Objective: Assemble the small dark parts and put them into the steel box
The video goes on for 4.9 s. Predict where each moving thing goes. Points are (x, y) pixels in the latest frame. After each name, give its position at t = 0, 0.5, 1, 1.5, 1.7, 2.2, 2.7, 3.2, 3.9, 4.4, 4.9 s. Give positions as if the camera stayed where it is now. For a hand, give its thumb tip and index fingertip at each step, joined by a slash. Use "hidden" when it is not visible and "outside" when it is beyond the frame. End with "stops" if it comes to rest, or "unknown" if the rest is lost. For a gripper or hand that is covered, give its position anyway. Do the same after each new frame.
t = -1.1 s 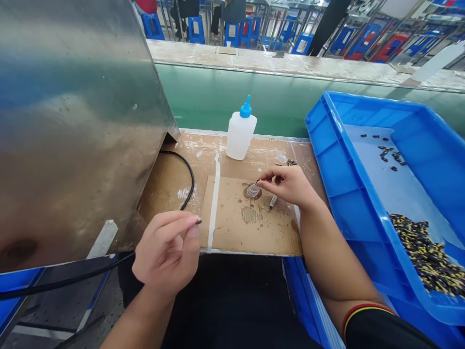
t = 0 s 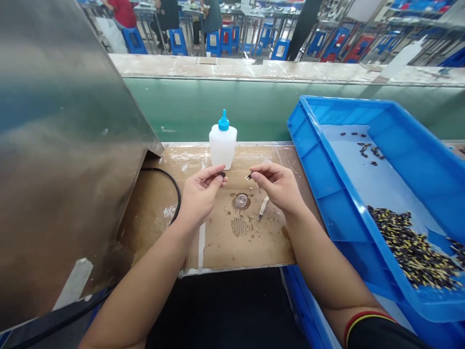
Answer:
small dark round cap piece: (222, 174) (230, 182) (230, 183) (226, 184) (226, 183) (227, 183) (229, 184) (229, 184) (232, 180) (229, 184) (228, 187)
small dark and gold elongated part: (250, 175) (239, 179) (238, 183) (238, 183) (236, 183) (233, 186) (234, 186) (233, 186) (238, 181) (235, 185) (233, 188)
left hand: (226, 176)/(223, 166) (234, 183)/(231, 183) (234, 186)/(229, 185) (228, 184)/(223, 186) (227, 185)/(222, 186) (228, 187)/(223, 186) (230, 187)/(224, 186) (230, 187)/(224, 187) (233, 191)/(233, 180) (229, 191)/(232, 184) (228, 190)/(232, 187)
right hand: (251, 174)/(250, 172) (241, 179)/(241, 178) (240, 182)/(240, 182) (240, 186)/(240, 184) (238, 189)/(237, 185) (236, 191)/(235, 188) (236, 192)/(235, 189) (235, 191)/(234, 191) (242, 185)/(239, 183) (238, 190)/(235, 192) (236, 192)/(233, 195)

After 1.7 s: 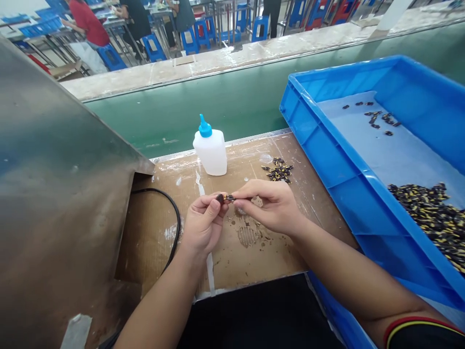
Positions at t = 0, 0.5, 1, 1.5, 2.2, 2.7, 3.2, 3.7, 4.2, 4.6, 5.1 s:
small dark round cap piece: (220, 199) (221, 199) (223, 199) (223, 199) (227, 193) (225, 197) (224, 201) (234, 202) (275, 313) (256, 334) outside
small dark and gold elongated part: (230, 199) (228, 201) (228, 202) (228, 202) (232, 195) (230, 200) (228, 204) (239, 195) (284, 301) outside outside
left hand: (220, 202)/(216, 202) (222, 204)/(217, 202) (224, 204)/(218, 202) (225, 203)/(219, 202) (230, 204)/(228, 193) (227, 204)/(228, 197) (225, 204)/(228, 200) (195, 236)/(215, 232) outside (252, 334)/outside (241, 340)/outside
right hand: (234, 204)/(232, 200) (232, 207)/(230, 204) (233, 207)/(230, 205) (231, 207)/(230, 207) (238, 197)/(233, 198) (235, 204)/(230, 209) (233, 207)/(228, 213) (238, 199)/(239, 196) (283, 307)/(284, 292) outside outside

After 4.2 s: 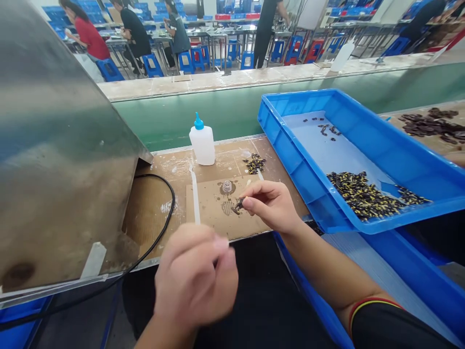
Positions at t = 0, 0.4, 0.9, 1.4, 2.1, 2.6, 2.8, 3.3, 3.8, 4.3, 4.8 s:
small dark round cap piece: (235, 209) (226, 227) (218, 233) (221, 230) stops
small dark and gold elongated part: (240, 203) (233, 226) (226, 238) (228, 233) (231, 223) (232, 223) (231, 223) (229, 220) (229, 222) (229, 226) (231, 222)
left hand: (225, 240)/(225, 237) (225, 236)/(224, 234) (217, 236)/(217, 233) (221, 233)/(221, 231) (220, 235)/(224, 234) (219, 234)/(224, 230) stops
right hand: (239, 203)/(241, 200) (236, 229)/(236, 227) (229, 239)/(227, 241) (232, 237)/(230, 234) (232, 226)/(231, 220) (231, 226)/(232, 220) (230, 225)/(230, 219) (228, 220)/(229, 218) (229, 224)/(228, 219) (228, 229)/(225, 224) (229, 227)/(227, 220)

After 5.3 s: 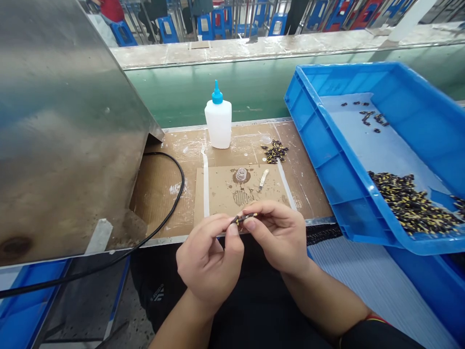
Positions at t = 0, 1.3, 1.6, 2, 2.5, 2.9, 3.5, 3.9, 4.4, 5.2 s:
small dark round cap piece: (235, 221) (233, 218) (233, 217) (232, 213) (235, 211) (235, 211) (234, 211) (236, 206) (233, 203) (232, 211)
small dark and gold elongated part: (246, 216) (245, 215) (245, 214) (244, 210) (246, 206) (246, 208) (245, 207) (243, 205) (241, 203) (242, 211)
left hand: (229, 226)/(235, 222) (227, 220)/(234, 219) (226, 219)/(232, 219) (228, 216)/(233, 215) (231, 216)/(235, 211) (230, 216)/(236, 213) (229, 212)/(237, 213) (232, 213)/(235, 206) (232, 214)/(234, 202) (227, 217)/(233, 212)
right hand: (243, 219)/(244, 212) (244, 218)/(243, 213) (244, 218)/(244, 212) (243, 215)/(244, 208) (243, 209)/(243, 202) (244, 211)/(244, 203) (244, 209)/(243, 201) (244, 209)/(243, 201) (244, 207)/(236, 203) (242, 213)/(234, 212)

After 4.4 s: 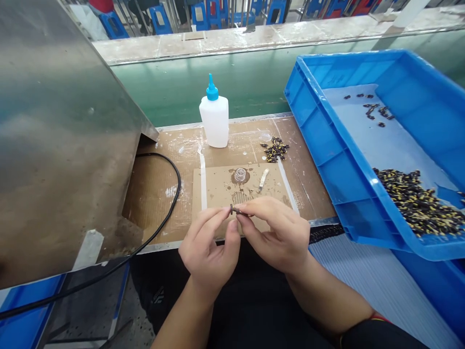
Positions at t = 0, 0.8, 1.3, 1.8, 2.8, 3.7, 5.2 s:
small dark round cap piece: (231, 209) (231, 218) (231, 217) (229, 216) (229, 202) hidden (203, 204)
small dark and gold elongated part: (240, 211) (241, 220) (241, 218) (242, 216) (248, 201) (248, 164) (245, 167)
left hand: (231, 220)/(232, 210) (226, 225)/(231, 220) (226, 223)/(231, 219) (224, 220)/(231, 217) (227, 206)/(227, 204) (215, 207)/(226, 199) (205, 208)/(202, 205)
right hand: (244, 214)/(235, 213) (241, 222)/(233, 222) (240, 221)/(233, 221) (241, 220)/(233, 219) (249, 203)/(243, 199) (253, 163)/(246, 162) (249, 168)/(246, 167)

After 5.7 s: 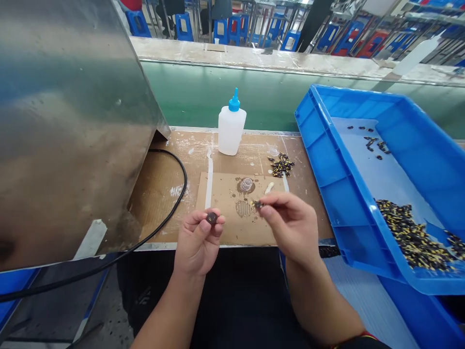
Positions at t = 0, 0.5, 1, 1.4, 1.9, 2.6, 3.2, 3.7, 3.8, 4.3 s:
small dark round cap piece: (211, 218) (224, 230) (227, 235) (228, 233) (228, 231) (230, 231) (234, 231) (234, 235) stops
small dark and gold elongated part: (257, 205) (237, 231) (236, 235) (235, 235) (235, 235) (236, 235) (241, 236) stops
left hand: (211, 222)/(206, 218) (226, 234)/(218, 230) (229, 238)/(220, 235) (226, 238)/(222, 237) (228, 236)/(224, 235) (229, 236)/(227, 235) (230, 238)/(232, 234) (231, 242)/(236, 237) (231, 242)/(237, 237) (232, 246)/(238, 240)
right hand: (258, 204)/(260, 200) (242, 237)/(242, 233) (243, 241)/(240, 239) (247, 240)/(238, 240) (247, 239)/(239, 240) (248, 242)/(238, 241) (248, 238)/(244, 242) (246, 239)/(244, 245) stops

